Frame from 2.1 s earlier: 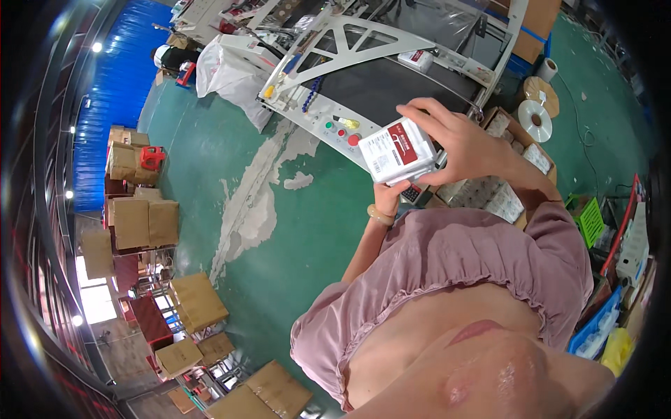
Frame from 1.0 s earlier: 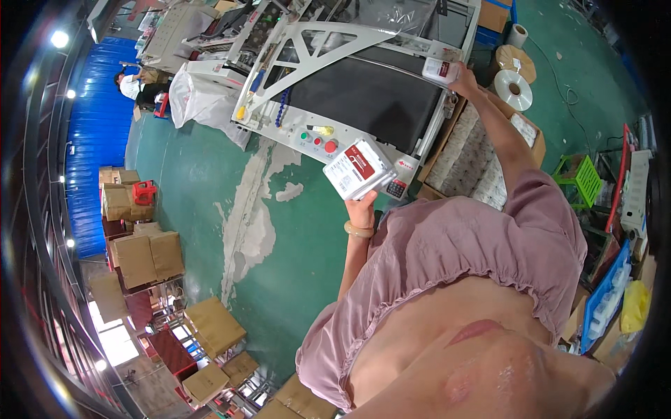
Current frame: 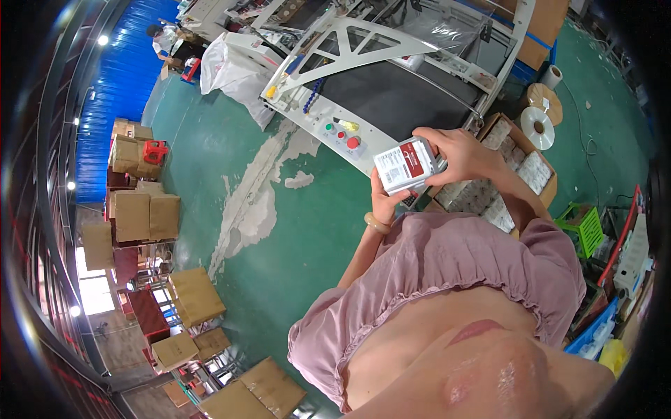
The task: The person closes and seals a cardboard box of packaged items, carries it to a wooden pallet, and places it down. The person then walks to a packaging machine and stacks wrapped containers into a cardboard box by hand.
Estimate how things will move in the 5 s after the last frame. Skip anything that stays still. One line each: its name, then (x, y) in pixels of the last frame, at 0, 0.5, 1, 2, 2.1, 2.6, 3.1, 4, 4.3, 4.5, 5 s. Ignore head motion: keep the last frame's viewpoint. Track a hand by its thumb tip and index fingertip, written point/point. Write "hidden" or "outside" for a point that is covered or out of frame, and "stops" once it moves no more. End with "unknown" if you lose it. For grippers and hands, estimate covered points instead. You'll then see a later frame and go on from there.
clear plastic box with red and white label: (405, 164) (460, 70) (475, 96) (414, 64) (414, 64) (414, 64) hidden hidden hidden hidden hidden
clear plastic box with red and white label: hidden (389, 172) (395, 168) (408, 174) (403, 176) (419, 160) (422, 152) (472, 93) (444, 79) stops
clear plastic box with red and white label: hidden hidden hidden hidden hidden (394, 178) (395, 178) (390, 181) (391, 180) (402, 176) (462, 124)
left hand: (410, 194)/(383, 162) (402, 196)/(374, 167) (395, 195)/(369, 169) (410, 193)/(383, 169) (409, 193)/(382, 170) (407, 190)/(381, 168) (405, 190)/(379, 169) (400, 193)/(372, 172) (402, 192)/(375, 171) (409, 189)/(385, 165) (404, 185)/(395, 173)
right hand: (432, 181)/(418, 133) (467, 91)/(485, 69) (475, 108)/(494, 90) (427, 177)/(422, 164) (426, 177)/(422, 162) (438, 164)/(438, 150) (443, 156)/(445, 142) (477, 99)/(485, 108) (444, 139)/(446, 136) (423, 177)/(420, 172) (474, 132)/(475, 130)

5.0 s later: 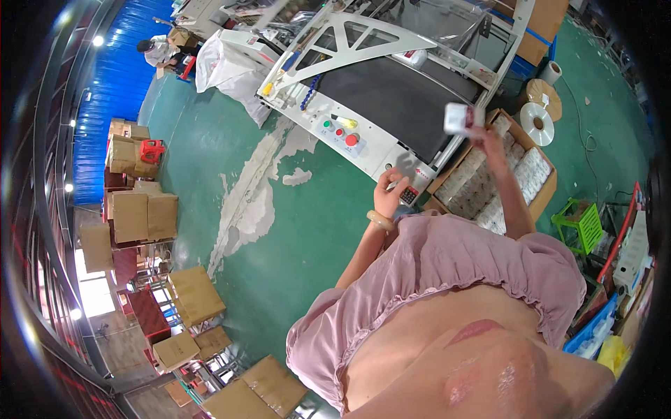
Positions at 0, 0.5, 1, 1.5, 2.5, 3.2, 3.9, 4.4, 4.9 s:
clear plastic box with red and white label: (463, 119) (483, 95) (488, 99) hidden hidden hidden hidden hidden hidden
clear plastic box with red and white label: hidden hidden hidden hidden (487, 175) (519, 156) (458, 40) (469, 85) (430, 65)
clear plastic box with red and white label: hidden hidden hidden hidden hidden hidden (417, 155) (361, 179) (399, 155)
left hand: (405, 181)/(396, 169) (406, 182)/(401, 173) (457, 214)/(455, 204) (447, 200)/(445, 203) (442, 200)/(449, 203) (454, 183)/(454, 136) (408, 193)/(403, 158) (380, 210)/(369, 182) (400, 196)/(383, 162)
right hand: (476, 128)/(477, 126) (490, 99)/(494, 111) (487, 103)/(492, 112) (494, 145)/(499, 149) (489, 171)/(498, 179) (536, 211)/(542, 131) (480, 79)/(478, 32) (474, 99)/(482, 70) (449, 136)/(435, 102)

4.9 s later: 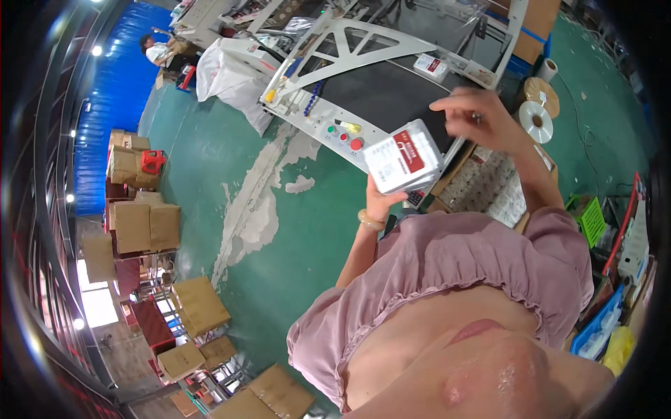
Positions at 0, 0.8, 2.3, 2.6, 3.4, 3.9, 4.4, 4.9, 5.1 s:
clear plastic box with red and white label: (402, 158) (422, 86) (415, 61) hidden hidden hidden hidden hidden hidden
clear plastic box with red and white label: hidden (407, 173) (423, 143) (478, 91) (470, 89) (446, 73) (446, 73) hidden hidden
clear plastic box with red and white label: hidden hidden (391, 167) (389, 165) (387, 166) (405, 164) (424, 143) (478, 96) (480, 94)
left hand: (406, 198)/(387, 166) (411, 203)/(386, 167) (407, 183)/(373, 162) (400, 186)/(367, 166) (397, 188)/(364, 168) (411, 186)/(379, 164) (413, 185)/(381, 163) (398, 185)/(368, 167) (399, 184)/(370, 166)
right hand: (452, 136)/(438, 103) (450, 113)/(446, 66) (440, 135)/(435, 133) (487, 93)/(488, 98) (479, 89)/(481, 98) (426, 157)/(418, 164) (445, 149)/(441, 138) (484, 99)/(491, 109) (484, 98)/(489, 107)

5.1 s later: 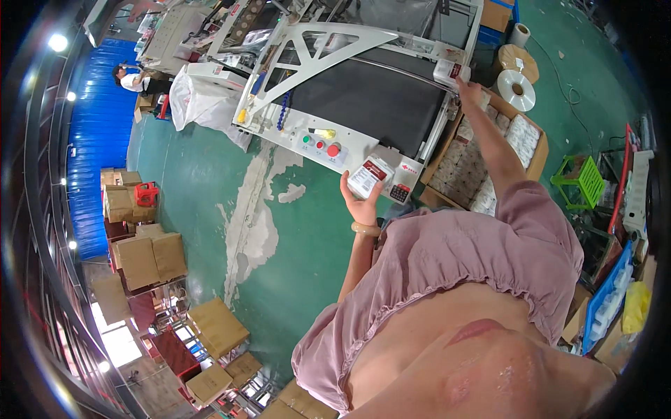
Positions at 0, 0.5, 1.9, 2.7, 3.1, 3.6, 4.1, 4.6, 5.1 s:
clear plastic box with red and white label: (451, 73) (419, 64) hidden hidden hidden hidden hidden hidden hidden
clear plastic box with red and white label: (369, 177) (383, 175) (440, 69) (442, 71) (442, 71) (442, 71) (442, 71) (442, 71) hidden
clear plastic box with red and white label: hidden hidden hidden (474, 98) (504, 95) (481, 21) (545, 85) (453, 124) (444, 62)
stack of clear plastic boxes with labels: hidden hidden hidden (462, 130) (487, 128) (480, 66) (512, 125) (453, 172) (367, 202)
left hand: (380, 185)/(348, 172) (394, 185)/(364, 166) (461, 201)/(451, 186) (449, 134)/(453, 139) (467, 139)/(470, 141) (458, 77)/(469, 70) (480, 143)/(473, 113) (443, 184)/(423, 139) (374, 216)/(352, 191)
right hand: (456, 77)/(463, 84) (414, 141)/(412, 141) (447, 75)/(452, 79) (470, 100)/(481, 94) (504, 111)/(515, 97) (485, 34)/(492, 10) (550, 122)/(559, 77) (499, 148)/(488, 98) (454, 71)/(451, 49)

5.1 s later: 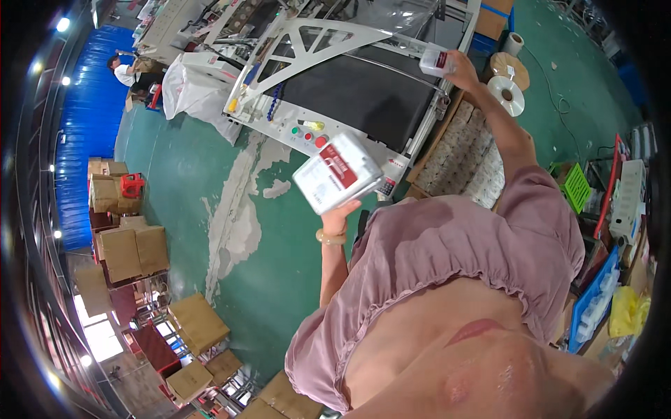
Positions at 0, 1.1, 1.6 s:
clear plastic box with red and white label: (438, 62) (370, 56) hidden
clear plastic box with red and white label: (334, 174) (379, 142) (410, 39)
stack of clear plastic boxes with labels: (354, 191) (384, 170) (364, 160)
left hand: (360, 205)/(340, 179) (386, 184)/(353, 152) (374, 193)/(343, 163)
right hand: (447, 72)/(446, 50) (416, 163)/(388, 103) (423, 64)/(428, 26)

